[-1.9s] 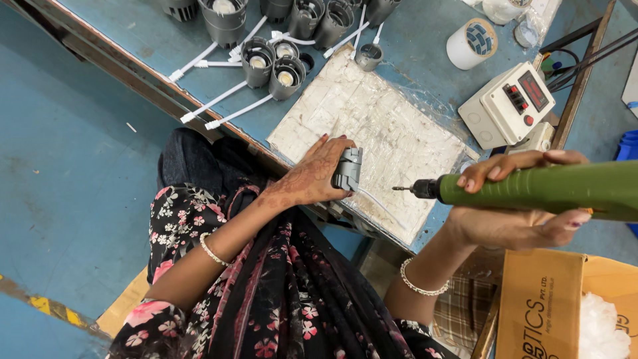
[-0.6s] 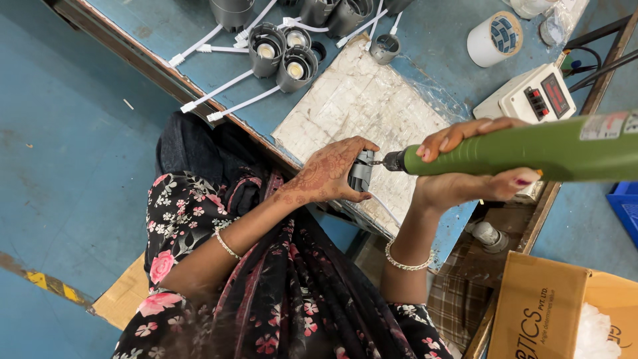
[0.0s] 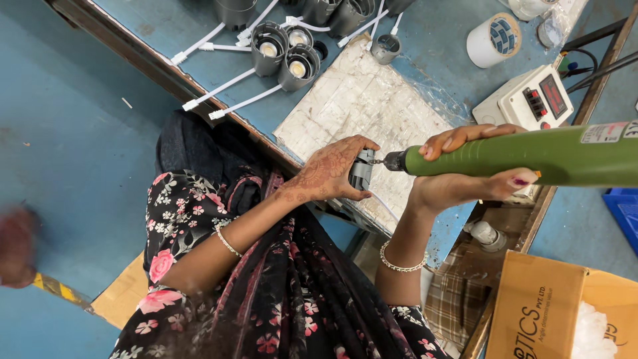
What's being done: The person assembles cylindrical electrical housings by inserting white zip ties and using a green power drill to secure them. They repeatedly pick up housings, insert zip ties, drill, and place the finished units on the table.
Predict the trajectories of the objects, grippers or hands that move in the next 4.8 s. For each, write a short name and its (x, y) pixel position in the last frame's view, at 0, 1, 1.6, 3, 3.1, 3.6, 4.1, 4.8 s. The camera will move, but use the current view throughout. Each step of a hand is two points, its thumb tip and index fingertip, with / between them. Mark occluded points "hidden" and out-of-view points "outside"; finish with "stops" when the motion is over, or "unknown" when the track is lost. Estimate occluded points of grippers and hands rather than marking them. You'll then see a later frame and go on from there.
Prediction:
green power drill: (518, 158) (552, 161) (562, 187) (515, 166) (525, 169) (612, 199) outside outside
long grey cylindrical housing with white lead: (362, 170) (362, 171) (361, 172) (363, 170) (362, 170) (364, 173) (374, 189) (360, 175)
left hand: (370, 197)/(375, 147) (368, 200)/(380, 149) (365, 201)/(379, 151) (368, 198)/(378, 150) (367, 198)/(378, 150) (367, 208)/(383, 153) (369, 230)/(388, 159) (374, 181)/(386, 146)
right hand: (526, 192)/(488, 134) (613, 196)/(555, 129) (630, 236)/(564, 155) (515, 214)/(471, 151) (513, 206)/(474, 148) outside/(620, 160) (521, 229)/(511, 221) (351, 202)/(366, 173)

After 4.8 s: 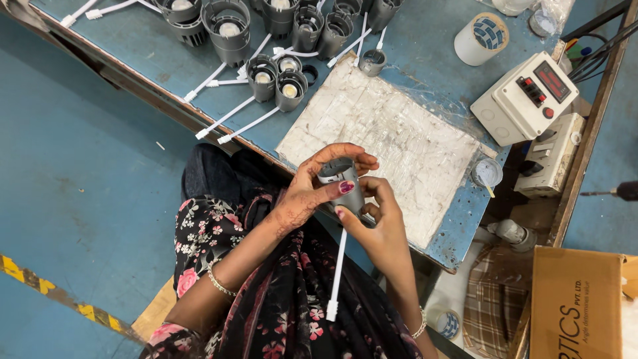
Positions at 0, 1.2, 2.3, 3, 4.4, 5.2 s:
long grey cylindrical housing with white lead: (342, 185) (342, 192) (333, 201) (373, 153) outside outside
short grey cup-shaped sleeve: (372, 63) (372, 63) (372, 63) (372, 63) (381, 51) (423, 83)
left hand: (347, 188)/(362, 155) (350, 177)/(356, 160) (355, 171)/(348, 187) (314, 100)/(339, 109) (345, 129)/(347, 132) (326, 130)/(333, 140)
right hand: (339, 213)/(353, 184) (325, 211)/(333, 187) (310, 219)/(319, 197) (357, 166)/(356, 150) (366, 51)/(378, 38) (310, 95)/(275, 53)

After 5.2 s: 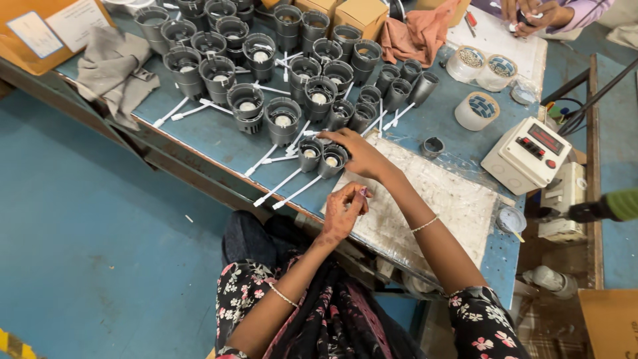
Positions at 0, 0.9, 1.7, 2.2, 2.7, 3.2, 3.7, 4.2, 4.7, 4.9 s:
small dark LED housing with white lead: hidden (351, 145) (433, 237) (408, 228) (406, 226) (399, 225) stops
black plastic ring insert: hidden hidden hidden hidden (433, 236) (431, 230) (429, 229) (430, 233) (409, 226) (408, 227)
grey LED housing with white lead: (332, 162) (336, 175) (343, 158) (340, 146) stops
grey LED housing with white lead: (309, 155) (320, 155) (317, 145) (319, 153) stops
left hand: (364, 189)/(368, 197) (347, 188)/(320, 164) (348, 176)/(341, 162) (382, 222)/(396, 187) (407, 245)/(410, 215) (400, 243)/(404, 218) stops
right hand: (346, 164)/(319, 135) (343, 160)/(346, 139) (422, 241)/(447, 226) (393, 235)/(411, 217) (416, 240)/(425, 220) (436, 229)/(433, 216) (433, 228)/(436, 218) (422, 239)/(423, 219) (408, 234)/(405, 213) (406, 234)/(408, 215)

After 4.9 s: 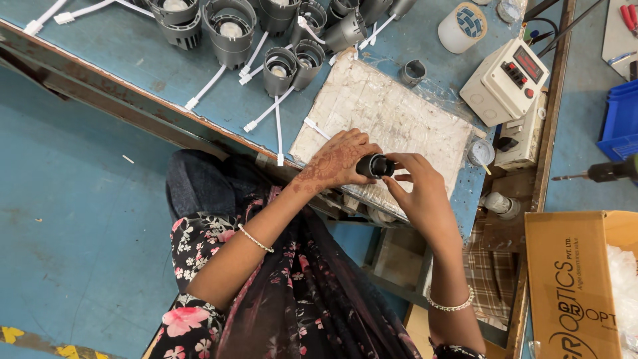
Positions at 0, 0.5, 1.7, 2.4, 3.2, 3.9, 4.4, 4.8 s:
right hand: (384, 177)/(388, 155) (377, 173)/(391, 164) (375, 173)/(392, 167) (377, 174)/(379, 149) (376, 175)/(384, 148) (369, 171)/(386, 156) (375, 175)/(384, 153) (380, 178)/(381, 152)

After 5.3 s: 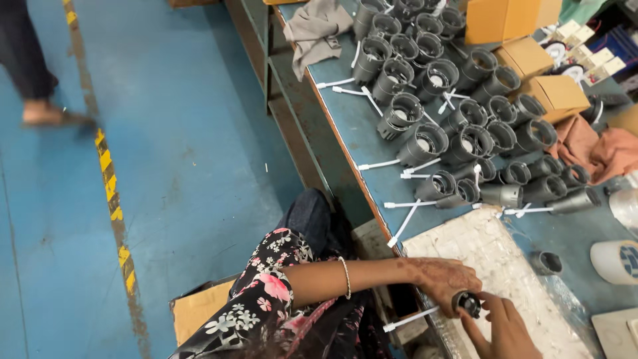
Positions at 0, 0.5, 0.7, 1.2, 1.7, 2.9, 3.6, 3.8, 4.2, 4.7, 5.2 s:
small dark LED housing with white lead: (465, 303) (466, 305) (475, 311) (473, 311) (474, 315) (475, 316) (477, 318) (474, 316) (475, 316) (473, 314) (470, 314)
black plastic ring insert: (470, 304) (471, 304) (483, 310) (483, 312) (481, 316) (482, 316) (484, 317) (483, 317) (480, 317) (480, 315) (476, 312)
left hand: (453, 317)/(463, 302) (455, 317)/(466, 301) (465, 324)/(489, 306) (464, 324)/(481, 309) (462, 324)/(481, 307) (464, 325)/(478, 310) (465, 324)/(481, 307) (464, 328)/(479, 307) (461, 326)/(481, 307) (470, 329)/(483, 306) (458, 327)/(477, 308)
right hand: (461, 317)/(479, 298) (457, 305)/(483, 319) (478, 325)/(496, 308) (478, 329)/(496, 316) (470, 314)/(489, 317) (476, 315)/(493, 325) (473, 316)/(493, 319) (479, 328)/(494, 311) (473, 317)/(491, 318) (473, 322)/(488, 304) (471, 329)/(485, 307)

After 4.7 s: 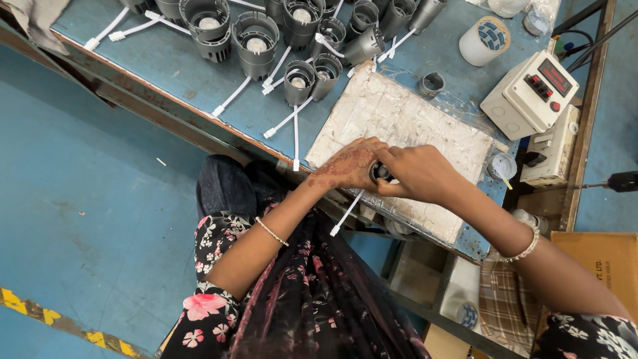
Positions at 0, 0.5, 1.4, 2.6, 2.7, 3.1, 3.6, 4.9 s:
small dark LED housing with white lead: (380, 173) (378, 173) (364, 157) (365, 132) (361, 138) (364, 142) (367, 146) (373, 151)
black plastic ring insert: (383, 172) (379, 171) (367, 156) (375, 131) (382, 139) (381, 143) (381, 148) (388, 151)
left hand: (383, 186)/(385, 160) (375, 190)/(382, 164) (377, 175)/(378, 148) (371, 159)/(377, 129) (368, 165)/(376, 136) (367, 168)/(375, 144) (369, 169)/(383, 147) (373, 172)/(387, 146)
right hand: (380, 181)/(385, 157) (381, 189)/(384, 162) (366, 173)/(368, 145) (369, 142)/(385, 130) (377, 153)/(388, 131) (370, 142)/(380, 132) (376, 156)/(387, 134) (384, 163)/(392, 144)

